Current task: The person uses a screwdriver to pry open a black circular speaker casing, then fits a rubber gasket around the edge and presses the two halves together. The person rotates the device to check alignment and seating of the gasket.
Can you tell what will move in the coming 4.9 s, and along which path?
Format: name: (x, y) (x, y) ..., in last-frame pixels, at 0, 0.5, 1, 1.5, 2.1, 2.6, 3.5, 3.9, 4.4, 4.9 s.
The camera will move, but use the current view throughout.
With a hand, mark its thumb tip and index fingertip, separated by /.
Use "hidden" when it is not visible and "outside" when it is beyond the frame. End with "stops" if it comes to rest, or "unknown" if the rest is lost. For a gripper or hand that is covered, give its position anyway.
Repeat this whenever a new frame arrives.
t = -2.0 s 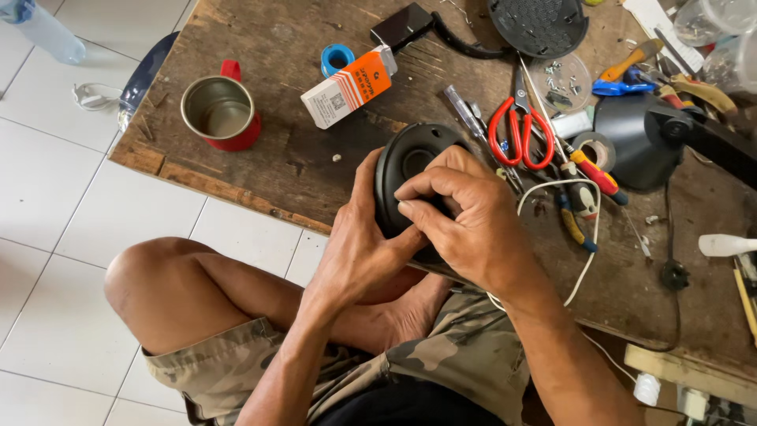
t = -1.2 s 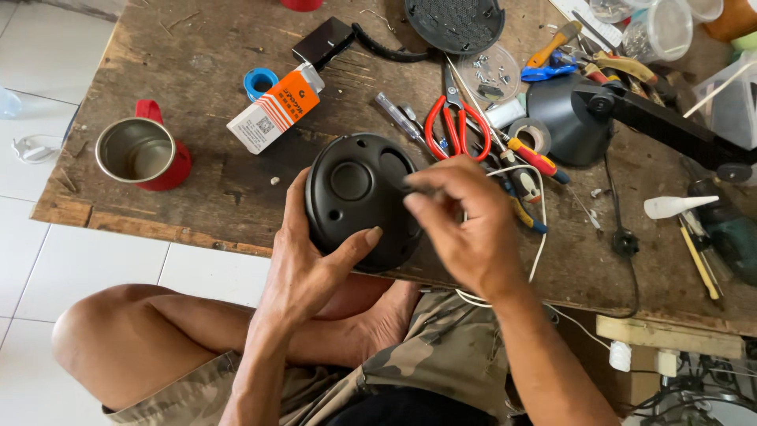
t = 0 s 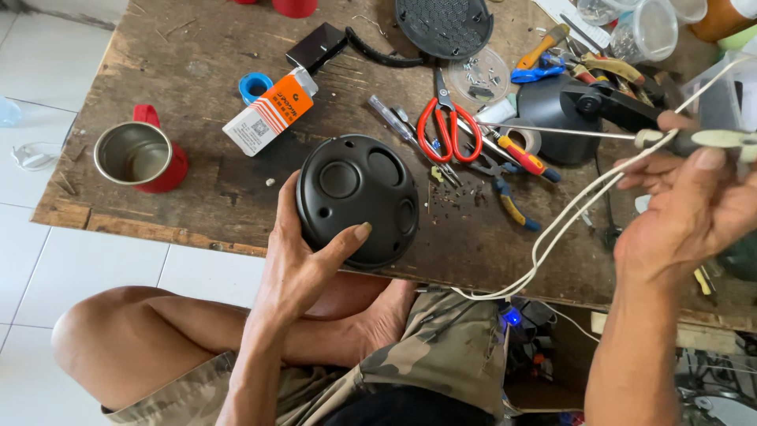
black round speaker casing: (358, 201) (356, 202) (355, 201) (351, 198) (353, 200) (351, 201) (352, 200) (358, 201) (368, 203) (368, 174)
long screwdriver with black and cream handle: (627, 137) (664, 128) (590, 187) (507, 196) (511, 188) (504, 204) (506, 194) (510, 201) (611, 234) (607, 196)
thin white cable: (580, 201) (482, 159) stops
left hand: (361, 228)/(310, 170) (359, 228)/(309, 170) (359, 230)/(310, 168) (359, 230)/(313, 166) (360, 232)/(314, 167) (360, 230)/(313, 169) (359, 230)/(315, 172) (360, 232)/(313, 169) (369, 242)/(336, 160) (359, 234)/(345, 144)
right hand: (708, 152)/(711, 133) (700, 150)/(703, 142) (558, 189)/(554, 172) (398, 205)/(380, 201) (384, 187)/(423, 227) (365, 211)/(365, 204) (348, 211)/(361, 205) (435, 202)/(447, 153) (659, 208)/(634, 219) (708, 270)/(668, 190)

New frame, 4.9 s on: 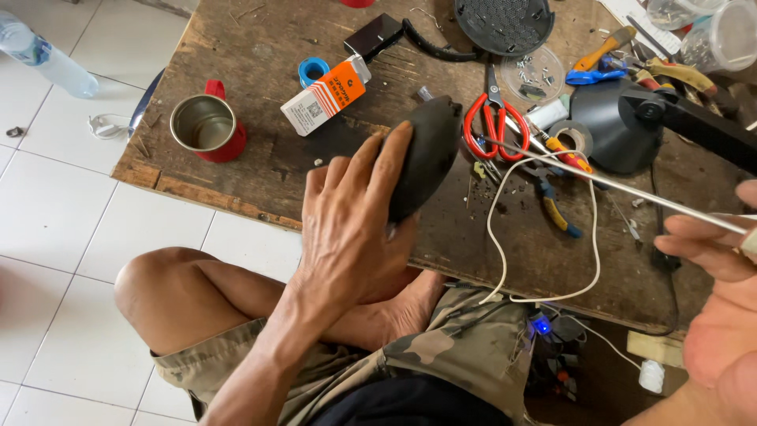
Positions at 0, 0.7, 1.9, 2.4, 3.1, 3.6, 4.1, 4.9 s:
black round speaker casing: (421, 160) (393, 141) (386, 133) (400, 136) (401, 136) (397, 134) (400, 135) (403, 136)
long screwdriver with black and cream handle: (668, 204) (626, 258) (537, 275) (548, 277) (534, 276) (532, 272) (538, 270) (543, 269)
left hand: (405, 218)/(403, 128) (391, 196)/(367, 94) (389, 182)/(359, 97) (391, 191)/(365, 92) (394, 188)/(367, 95) stops
right hand: outside/(740, 203) (742, 370)/(717, 302) (610, 338)/(655, 315) (621, 341)/(657, 313) (618, 349)/(632, 313) (614, 338)/(645, 310) (610, 337)/(661, 308) (629, 334)/(661, 305)

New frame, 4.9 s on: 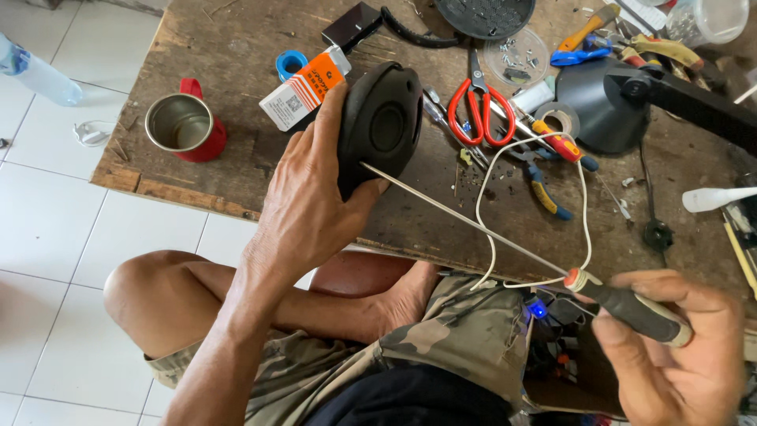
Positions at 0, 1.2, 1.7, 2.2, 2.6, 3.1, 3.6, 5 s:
black round speaker casing: (381, 125) (395, 129) (394, 129) (393, 130) (391, 131) (376, 125) (356, 125) (474, 198)
long screwdriver with black and cream handle: (530, 254) (515, 265) (515, 255) (512, 254) (512, 255) (528, 255) (512, 260) (527, 178)
left hand: (379, 185)/(342, 84) (380, 193)/(369, 87) (378, 193)/(362, 87) (378, 194)/(367, 89) (382, 194)/(363, 87) (375, 184)/(343, 77) (366, 170)/(319, 89) (442, 256)/(466, 178)
right hand: (616, 315)/(648, 285) (548, 303)/(560, 277) (538, 286)/(567, 277) (538, 284)/(572, 280) (552, 288)/(548, 269) (567, 295)/(565, 279) (549, 295)/(545, 286) (497, 237)/(490, 233)

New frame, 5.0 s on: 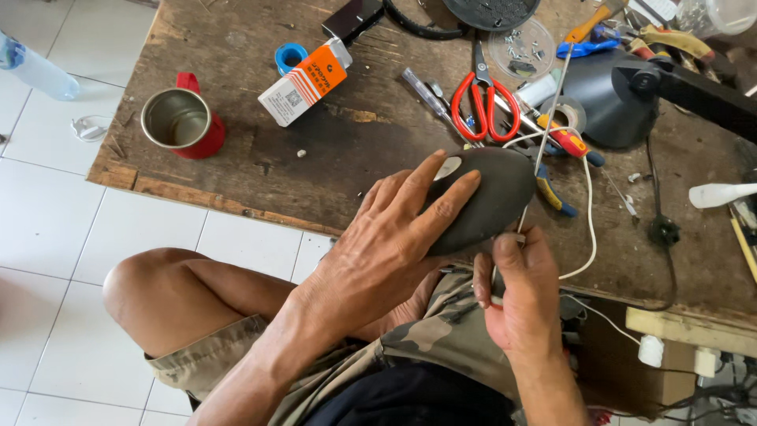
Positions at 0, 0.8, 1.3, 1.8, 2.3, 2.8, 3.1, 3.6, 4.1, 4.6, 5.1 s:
black round speaker casing: (479, 199) (426, 202) (431, 213) (425, 208) (412, 206) (414, 199) (365, 188) (358, 175) stops
long screwdriver with black and cream handle: (533, 178) (512, 164) (507, 151) (506, 146) (484, 135) (482, 133) (459, 139) (427, 150) (439, 129) (419, 145) (419, 151)
left hand: (446, 257)/(471, 178) (411, 268)/(403, 174) (405, 276)/(413, 188) (402, 276)/(405, 181) (435, 275)/(402, 160) (434, 259)/(397, 144) (326, 173)/(322, 137) (312, 155)/(282, 128) (419, 224)/(376, 142) (410, 228)/(374, 149) (410, 228)/(385, 153)
right hand: (503, 238)/(496, 233) (481, 227)/(484, 212) (497, 198)/(487, 216) (486, 191)/(485, 213) (454, 185)/(460, 191) (455, 201)/(462, 183) (451, 184)/(462, 172) (458, 183)/(467, 156) (455, 187)/(453, 166) (415, 179)/(395, 164) (420, 181)/(402, 175)

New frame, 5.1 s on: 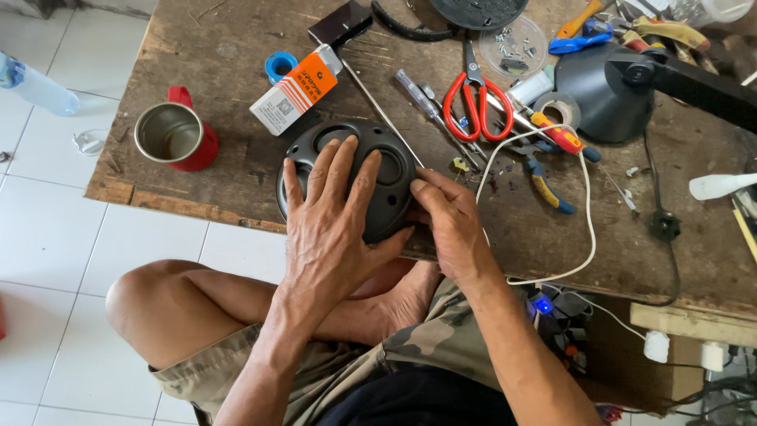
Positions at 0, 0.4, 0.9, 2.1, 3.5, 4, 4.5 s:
black round speaker casing: (348, 181) (345, 181) (342, 180) (350, 168) (354, 157) (356, 161) (357, 163)
long screwdriver with black and cream handle: (410, 154) (421, 138) stops
curved black rubber gasket strip: (406, 32) (406, 32) (406, 32) (406, 32) (406, 32) (406, 32) (446, 17)
left hand: (405, 232)/(376, 158) (379, 255)/(385, 164) (374, 252)/(367, 170) (358, 232)/(303, 128) (353, 158)/(292, 104) (364, 162)/(315, 91) (398, 141)/(346, 86)
right hand: (413, 184)/(395, 179) (438, 180)/(436, 151) (517, 119)/(511, 100) (532, 44)/(536, 49) (516, 131)/(511, 120) (431, 61)/(421, 18) (459, 49)/(456, 31)

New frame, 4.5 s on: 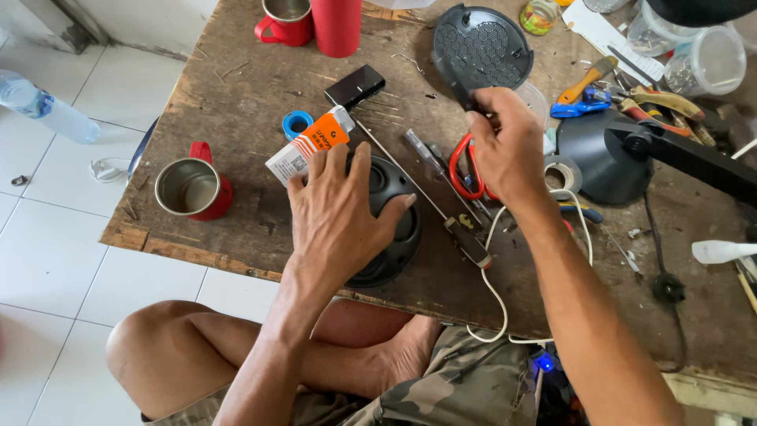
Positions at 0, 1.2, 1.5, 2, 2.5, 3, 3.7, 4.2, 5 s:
black round speaker casing: (369, 221) (347, 254) (345, 254) (340, 256) (329, 245) (332, 243) (334, 232) (338, 232) (340, 235)
curved black rubber gasket strip: (459, 90) (396, 243) (405, 247) (398, 242) (368, 224) (353, 237) (352, 224) (353, 226) (364, 229)
left hand: (409, 202)/(363, 150) (343, 257)/(311, 178) (344, 261)/(313, 181) (342, 261)/(316, 180) (316, 244)/(283, 168) (327, 230)/(297, 174) (372, 288)/(309, 166) (374, 291)/(319, 164) (375, 305)/(333, 178)
right hand: (470, 118)/(468, 102) (405, 284)/(411, 239) (413, 287)/(421, 242) (416, 278)/(411, 236) (375, 268)/(381, 212) (352, 231)/(350, 188) (360, 223)/(356, 185) (364, 227)/(360, 189) (372, 238)/(378, 198)

